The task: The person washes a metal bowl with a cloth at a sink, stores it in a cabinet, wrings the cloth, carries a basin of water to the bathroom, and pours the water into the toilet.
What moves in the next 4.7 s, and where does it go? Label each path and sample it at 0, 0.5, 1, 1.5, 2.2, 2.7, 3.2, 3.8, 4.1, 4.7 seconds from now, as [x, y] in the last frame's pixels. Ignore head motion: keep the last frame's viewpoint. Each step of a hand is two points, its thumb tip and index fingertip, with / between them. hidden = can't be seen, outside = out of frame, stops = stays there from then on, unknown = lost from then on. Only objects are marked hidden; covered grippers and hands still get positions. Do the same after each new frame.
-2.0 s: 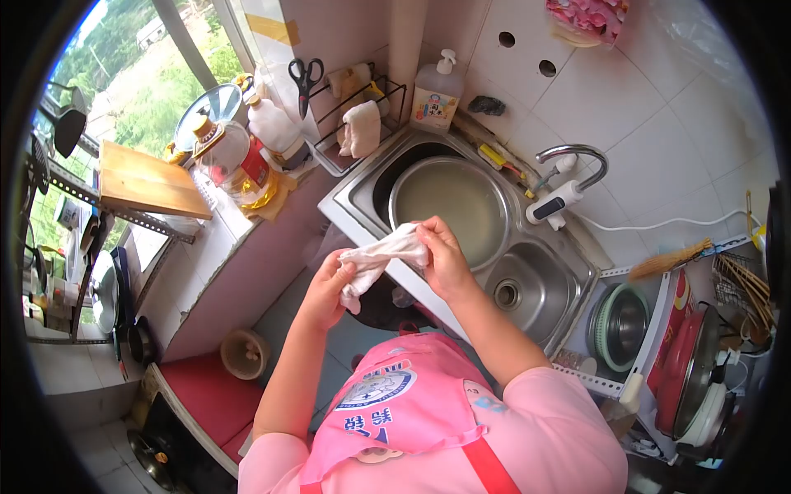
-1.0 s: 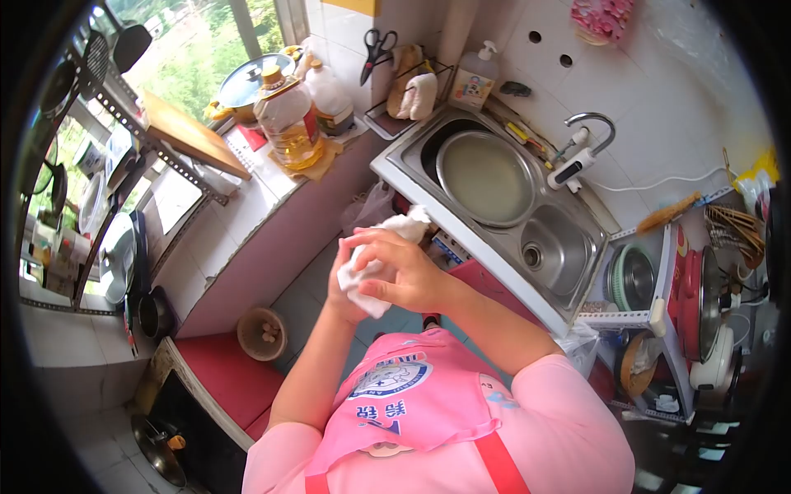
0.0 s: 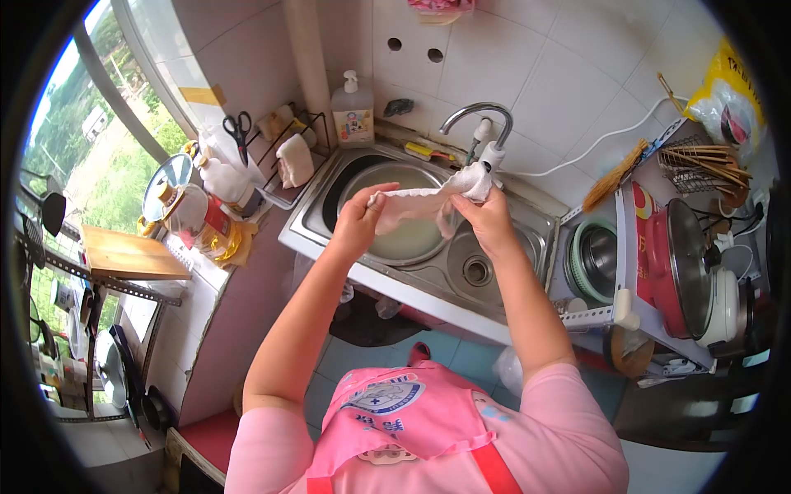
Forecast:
white dishcloth: [426, 204] [457, 167] [501, 151] [452, 91] [454, 107] [345, 239] [327, 244] [525, 344] [533, 320] [426, 192]
left hand: [384, 193]/[394, 189] [433, 127]/[429, 136] [441, 93]/[448, 103] [357, 120]/[370, 128] [335, 147]/[347, 152] [340, 235]/[347, 231] [334, 253]/[326, 233] [518, 354]/[526, 336] [531, 325]/[538, 313] [384, 161]/[402, 172]
right hand: [456, 199]/[454, 185] [508, 152]/[501, 148] [520, 126]/[518, 121] [470, 88]/[468, 77] [454, 79]/[455, 80] [374, 244]/[373, 233] [437, 301]/[437, 293] [546, 381]/[546, 375] [558, 347]/[556, 342] [439, 182]/[434, 177]

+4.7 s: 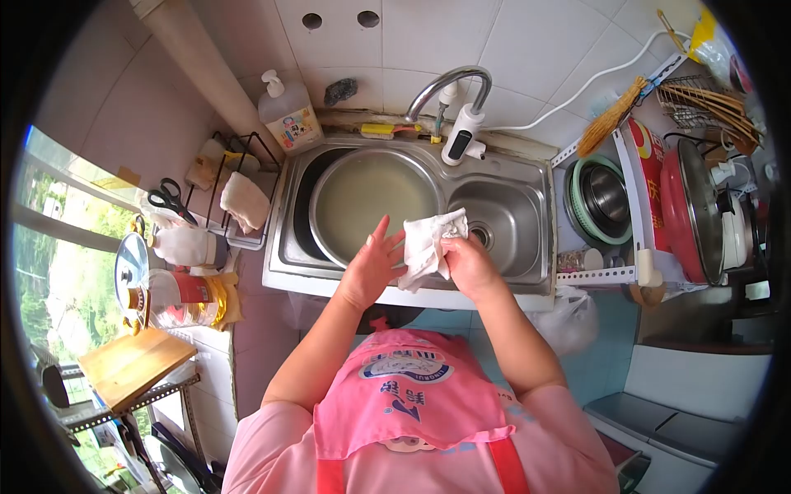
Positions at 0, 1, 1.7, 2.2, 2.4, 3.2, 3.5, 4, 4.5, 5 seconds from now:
white dishcloth: [431, 245] [375, 105] [440, 79] [438, 85] [456, 88] stops
large round metal basin: [376, 210] [376, 210] [376, 210] [376, 210] [376, 210] [379, 211] [379, 212] [379, 215] [390, 259] [473, 347]
left hand: [369, 238]/[389, 218] [320, 231]/[317, 202] [304, 221]/[316, 205] [294, 218]/[305, 207] [290, 216]/[294, 212] [307, 188]/[311, 194] [311, 188]/[317, 192] [303, 199]/[310, 200] [301, 239]/[309, 238] [429, 332]/[432, 337]
right hand: [447, 235]/[436, 224] [403, 82]/[392, 66] [491, 104]/[498, 85] [448, 85]/[444, 52] [439, 152]/[440, 136] [437, 187]/[438, 195] [440, 184]/[439, 195] [452, 181]/[447, 191] [491, 267]/[480, 270] [555, 404]/[546, 400]

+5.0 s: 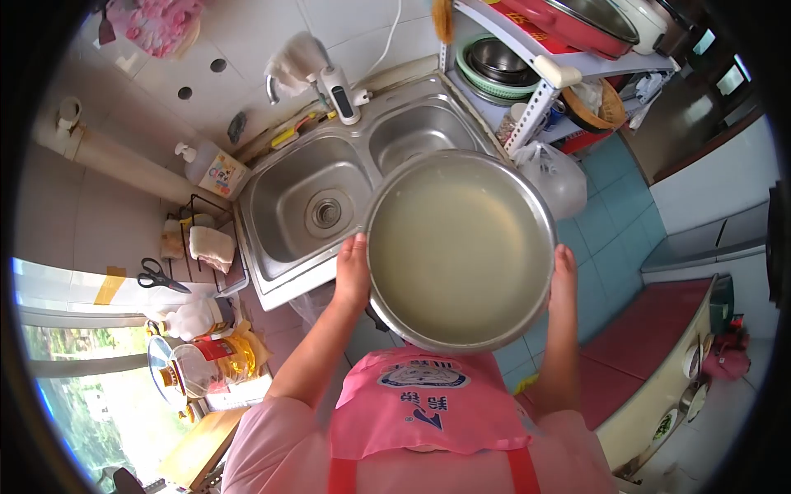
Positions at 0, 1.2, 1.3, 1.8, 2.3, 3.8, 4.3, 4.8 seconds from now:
large round metal basin: [460, 251] [718, 203] [721, 193] [724, 150] [716, 111] [710, 72] [707, 67] [700, 55]
left hand: [359, 232]/[372, 238] [704, 160]/[700, 166] [708, 152]/[704, 157] [711, 120]/[707, 122] [704, 88]/[702, 91] [700, 58]/[699, 60] [697, 55]/[698, 57] [693, 46]/[694, 48]
right hand: [561, 244]/[550, 248] [733, 238]/[729, 237] [736, 227]/[732, 226] [738, 174]/[735, 174] [730, 131]/[728, 131] [722, 87]/[721, 87] [718, 78]/[717, 78] [707, 60]/[706, 61]

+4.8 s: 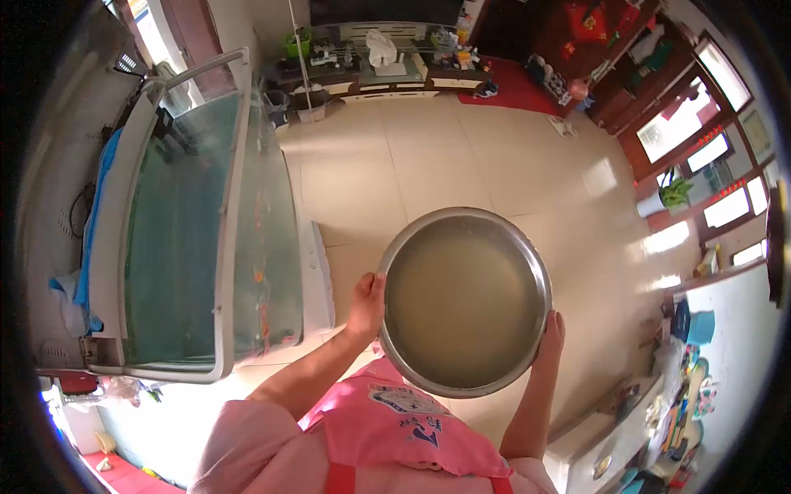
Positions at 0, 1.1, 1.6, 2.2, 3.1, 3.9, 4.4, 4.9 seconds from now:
large round metal basin: [465, 303] [371, 85] [307, 60] [234, 57] [224, 68] [218, 60] [220, 41] [202, 43]
wooden door with frosted glass panel: [151, 40] [151, 40] [151, 40] [151, 40] [148, 64] [108, 96] [100, 95] [92, 113]
left hand: [380, 272]/[382, 287] [311, 114]/[320, 117] [269, 96]/[276, 96] [206, 87]/[213, 86] [195, 99]/[200, 100] [191, 90]/[197, 91] [192, 62]/[197, 64] [176, 63]/[182, 65]
right hand: [555, 311]/[545, 311] [420, 55]/[420, 62] [331, 29]/[335, 32] [254, 31]/[258, 33] [235, 43]/[237, 46] [232, 37]/[236, 38] [239, 23]/[242, 25] [223, 24]/[226, 26]

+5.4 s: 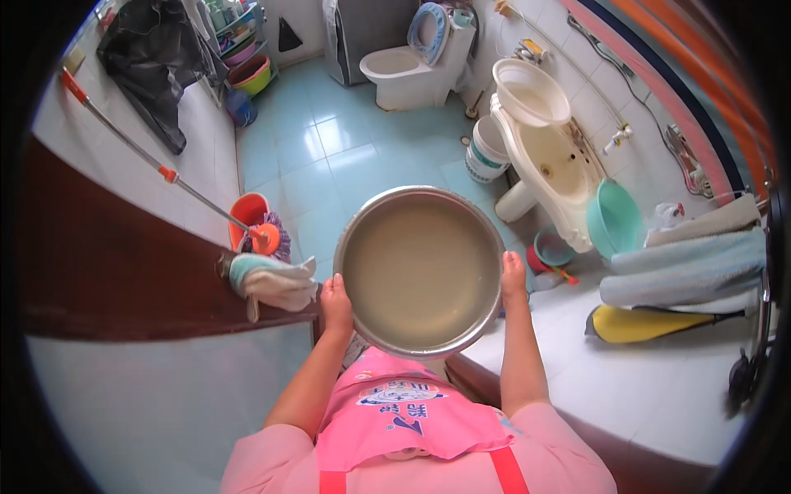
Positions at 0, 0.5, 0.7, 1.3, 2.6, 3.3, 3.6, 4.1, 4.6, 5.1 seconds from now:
large round metal basin: [421, 272] [404, 167] [393, 132] [380, 63] [405, 57] [403, 62] [402, 64] [399, 64] [397, 59] [391, 45]
left hand: [336, 275]/[345, 286] [330, 169]/[338, 177] [326, 137]/[335, 144] [329, 65]/[335, 71] [374, 60]/[370, 64] [372, 67]/[368, 70] [371, 69]/[366, 73] [370, 65]/[365, 69] [371, 55]/[369, 59] [369, 39]/[371, 44]
right hand: [508, 251]/[500, 259] [479, 153]/[472, 159] [460, 118]/[456, 126] [434, 56]/[433, 65] [443, 54]/[441, 59] [440, 56]/[437, 61] [438, 57]/[436, 62] [436, 59]/[435, 65] [431, 59]/[432, 66] [425, 48]/[426, 56]

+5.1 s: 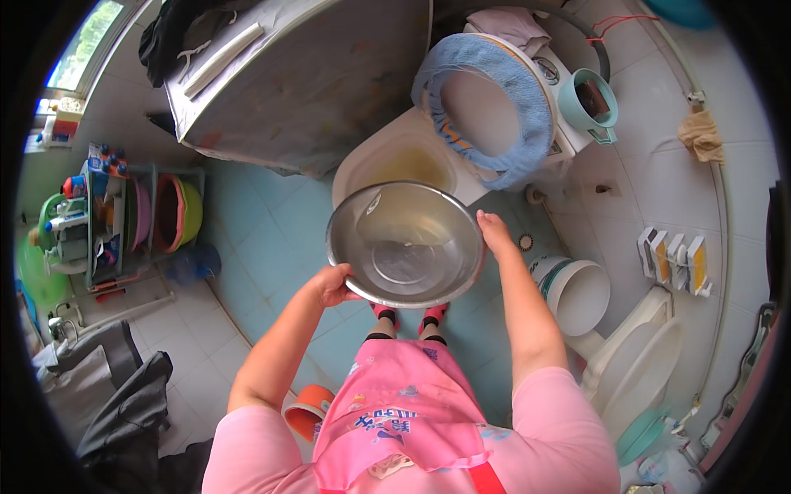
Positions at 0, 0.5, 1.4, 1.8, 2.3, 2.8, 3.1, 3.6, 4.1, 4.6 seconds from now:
large round metal basin: [405, 245] [369, 188] [397, 184] [403, 189] [405, 188] [344, 216] [366, 266] [319, 369] [324, 475] outside
left hand: [354, 270]/[363, 273] [343, 207]/[321, 181] [352, 232]/[357, 189] [348, 231]/[357, 191] [346, 227]/[359, 188] [324, 274]/[311, 256] [341, 349]/[344, 333] [341, 439]/[341, 422] outside/[363, 487] outside/[463, 492]
right hand: [479, 212]/[480, 221] [516, 295]/[524, 285] [527, 332]/[541, 317] [524, 332]/[539, 316] [527, 327]/[542, 310] [537, 342]/[550, 324] [544, 336]/[554, 315] [528, 357]/[530, 337] outside outside

